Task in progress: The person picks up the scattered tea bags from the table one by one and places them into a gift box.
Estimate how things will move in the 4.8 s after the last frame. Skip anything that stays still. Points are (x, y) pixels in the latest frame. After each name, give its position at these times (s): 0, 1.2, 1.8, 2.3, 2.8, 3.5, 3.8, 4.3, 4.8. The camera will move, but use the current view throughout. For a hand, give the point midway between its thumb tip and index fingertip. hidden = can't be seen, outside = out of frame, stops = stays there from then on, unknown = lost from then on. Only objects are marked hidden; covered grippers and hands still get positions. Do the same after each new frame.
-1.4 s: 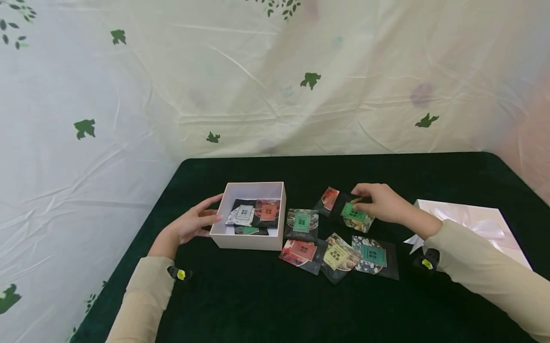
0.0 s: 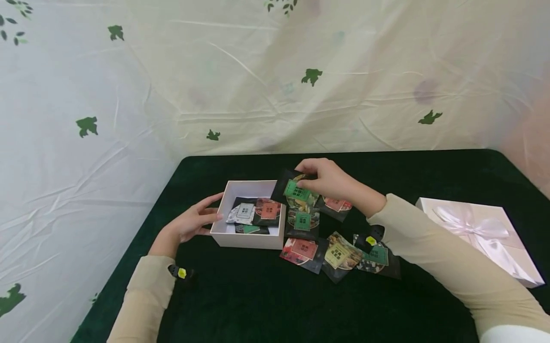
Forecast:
tea bag with light green label: (296, 191) (254, 203) (249, 215) (241, 222) stops
right hand: (297, 182) (252, 191) (246, 205) (238, 213) (236, 216) (246, 194) (265, 180) (300, 170) (321, 171)

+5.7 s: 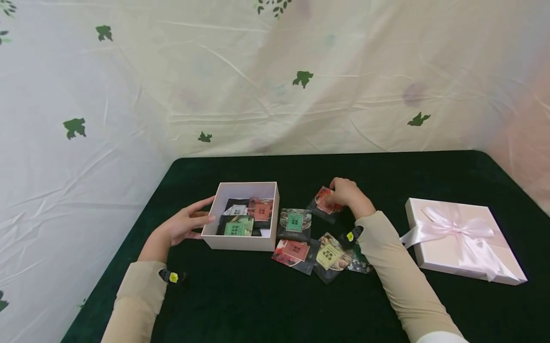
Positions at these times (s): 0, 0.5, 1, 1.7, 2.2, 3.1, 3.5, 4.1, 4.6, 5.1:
tea bag with orange-red label: (325, 204) (328, 203) (325, 203) (316, 197) (307, 185) (276, 176) (261, 186) (249, 204) (250, 216) (253, 223)
right hand: (329, 194) (327, 194) (329, 192) (320, 186) (312, 172) (280, 162) (264, 170) (249, 191) (248, 204) (251, 213)

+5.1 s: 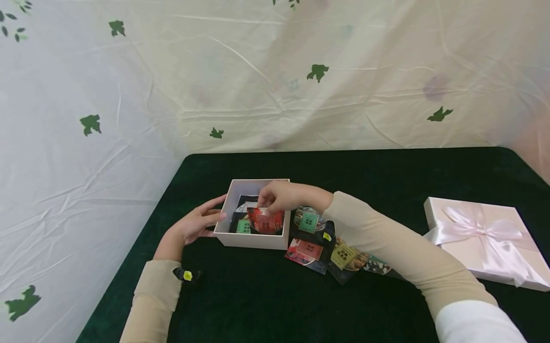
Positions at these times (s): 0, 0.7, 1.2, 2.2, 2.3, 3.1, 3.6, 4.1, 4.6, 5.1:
dark tea bag with mint green label: (308, 222) (308, 222) (308, 222) (308, 222) (308, 222) (307, 225) (301, 223) (301, 222) (311, 213) (320, 208)
right hand: (264, 211) (273, 202) (289, 197) (324, 205) (327, 207) (326, 218) (318, 216) (315, 215) (323, 207) (327, 194)

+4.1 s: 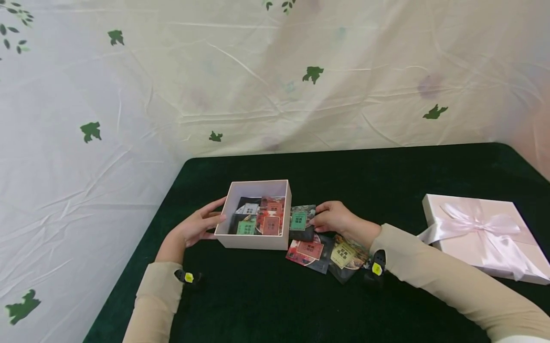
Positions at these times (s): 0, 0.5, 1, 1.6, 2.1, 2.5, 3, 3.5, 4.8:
dark tea bag with mint green label: (300, 222) (309, 213) (318, 208) (304, 198) (286, 195) (270, 191) (260, 192) (253, 198) (254, 207)
right hand: (314, 215) (321, 207) (325, 193) (310, 179) (290, 174) (274, 171) (263, 173) (255, 180) (264, 173)

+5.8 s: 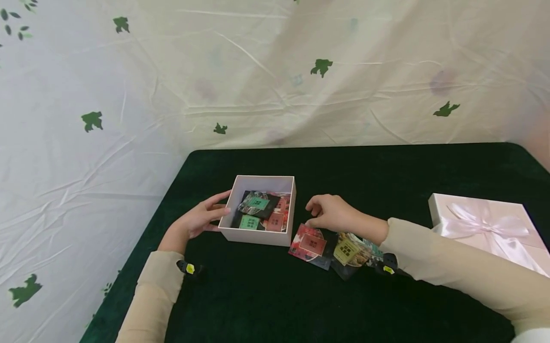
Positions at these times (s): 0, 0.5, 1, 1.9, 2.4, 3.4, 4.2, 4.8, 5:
red tea bag with pink label: (312, 246) (311, 247) (309, 246) (318, 239) (317, 223) (276, 193) (252, 203) (248, 209) (252, 215)
right hand: (308, 216) (306, 230) (307, 238) (323, 232) (323, 214) (286, 186) (257, 196) (256, 210) (259, 205)

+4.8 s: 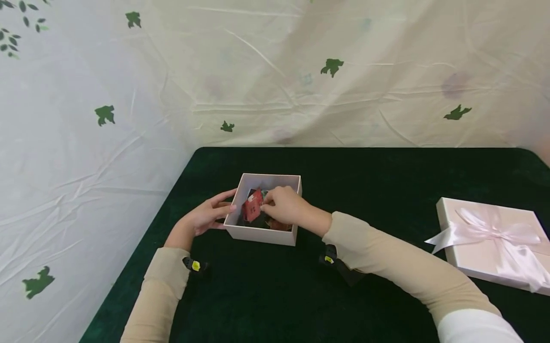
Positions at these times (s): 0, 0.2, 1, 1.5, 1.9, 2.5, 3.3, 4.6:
tea bag with yellow label: (355, 261) (355, 261) (355, 261) (355, 261) (355, 261) (357, 259) (357, 257) (343, 226)
right hand: (263, 208) (265, 203) (311, 195) (341, 207) (354, 232) (360, 253) (356, 247) (357, 211)

